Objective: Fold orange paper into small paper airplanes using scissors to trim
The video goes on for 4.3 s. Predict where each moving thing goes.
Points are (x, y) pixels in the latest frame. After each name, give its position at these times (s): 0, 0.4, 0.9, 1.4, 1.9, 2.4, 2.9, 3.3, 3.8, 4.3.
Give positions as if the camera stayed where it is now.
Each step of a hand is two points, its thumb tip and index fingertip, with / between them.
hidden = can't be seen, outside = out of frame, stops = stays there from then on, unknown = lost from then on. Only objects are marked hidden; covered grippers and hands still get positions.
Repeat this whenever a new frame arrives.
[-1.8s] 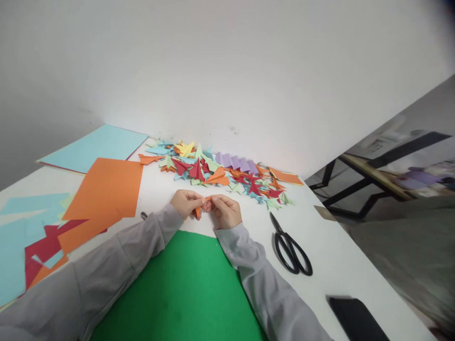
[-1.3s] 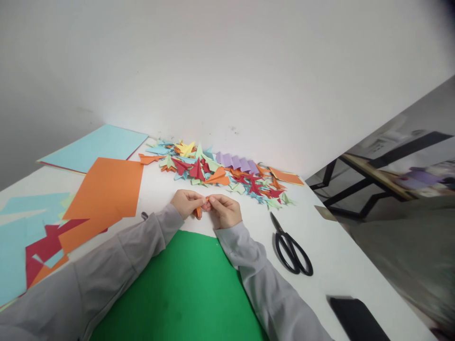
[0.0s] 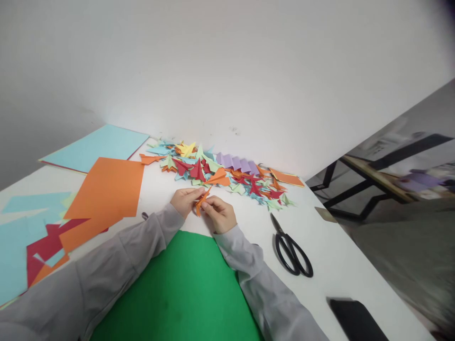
small folded orange paper: (201, 201) (203, 203) (201, 206) (198, 213) (198, 212) (199, 212) (209, 197) (211, 197) (210, 202) (212, 201)
left hand: (207, 189)/(208, 195) (213, 201)/(207, 200) (211, 199)/(206, 201) (208, 196)/(201, 202) (203, 184)/(203, 196) (207, 192)/(200, 201) (213, 201)/(207, 198) (212, 202)/(207, 199) (212, 196)/(209, 200) (219, 204)/(211, 203)
right hand: (202, 203)/(201, 207) (203, 204)/(204, 210) (201, 207)/(203, 212) (196, 215)/(199, 217) (196, 215)/(200, 217) (197, 214)/(200, 217) (210, 198)/(209, 201) (211, 198)/(209, 200) (213, 196)/(213, 203) (215, 195)/(215, 200)

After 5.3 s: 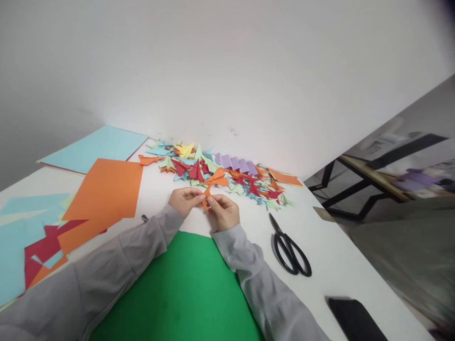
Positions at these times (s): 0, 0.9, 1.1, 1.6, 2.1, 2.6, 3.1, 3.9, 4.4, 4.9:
left hand: (211, 197)/(204, 195) (209, 198)/(206, 199) (209, 199)/(206, 200) (211, 201)/(205, 200) (212, 203)/(204, 200) (210, 201)/(203, 201) (203, 187)/(202, 198) (207, 195)/(199, 200) stops

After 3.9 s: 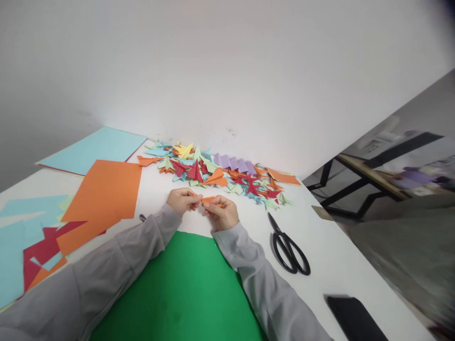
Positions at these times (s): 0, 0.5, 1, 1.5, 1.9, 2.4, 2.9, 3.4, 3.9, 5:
small folded orange paper: (205, 201) (206, 200) (202, 196) (198, 196) (200, 196) (198, 194) stops
right hand: (203, 204)/(211, 207) (203, 204)/(210, 206) (205, 201)/(207, 202) (204, 202)/(204, 204) (209, 196)/(206, 206) (210, 198)/(213, 198) (205, 199)/(208, 199) (203, 202)/(203, 202) (213, 196)/(210, 200) (204, 202)/(204, 202)

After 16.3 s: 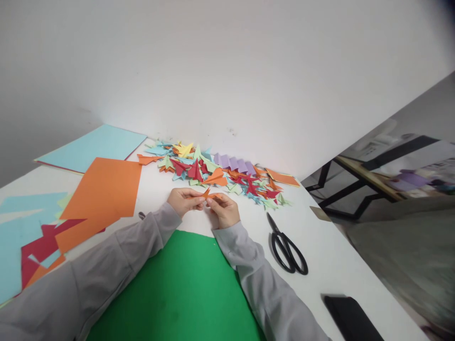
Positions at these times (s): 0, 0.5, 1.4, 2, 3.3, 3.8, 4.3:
right hand: (206, 198)/(207, 198) (209, 198)/(210, 193) (216, 192)/(215, 199) (209, 196)/(209, 196) (206, 201)/(206, 195) (207, 203)/(202, 198) (208, 206)/(201, 197)

